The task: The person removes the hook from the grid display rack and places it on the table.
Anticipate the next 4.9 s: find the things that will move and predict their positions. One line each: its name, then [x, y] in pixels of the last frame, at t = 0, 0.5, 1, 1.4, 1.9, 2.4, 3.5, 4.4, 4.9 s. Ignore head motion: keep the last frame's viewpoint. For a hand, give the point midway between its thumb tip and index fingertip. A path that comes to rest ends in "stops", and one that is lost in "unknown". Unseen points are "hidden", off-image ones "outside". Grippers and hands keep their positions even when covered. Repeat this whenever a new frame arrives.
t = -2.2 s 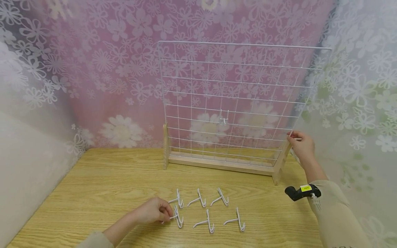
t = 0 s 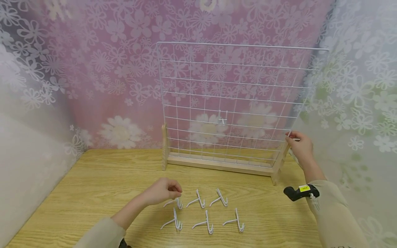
white metal display hook: [223, 119] [223, 119] [223, 119] [223, 119] [223, 119] [223, 119] [224, 119] [220, 120] [212, 123]
left hand: [186, 194] [193, 180] [200, 159] [205, 139] [213, 127] [223, 123] [230, 120] [224, 120] [216, 125]

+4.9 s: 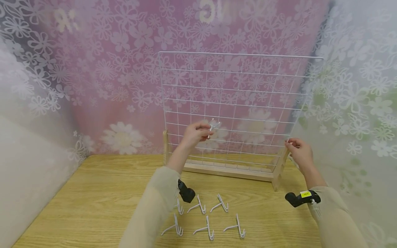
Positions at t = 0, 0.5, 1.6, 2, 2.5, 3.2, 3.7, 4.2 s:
white metal display hook: [212, 128] [206, 137] [186, 159] [179, 174] [171, 188] [160, 203] [156, 211] [156, 212]
left hand: [215, 129] [207, 140] [187, 162] [178, 176] [170, 190] [158, 204] [155, 211] [154, 214]

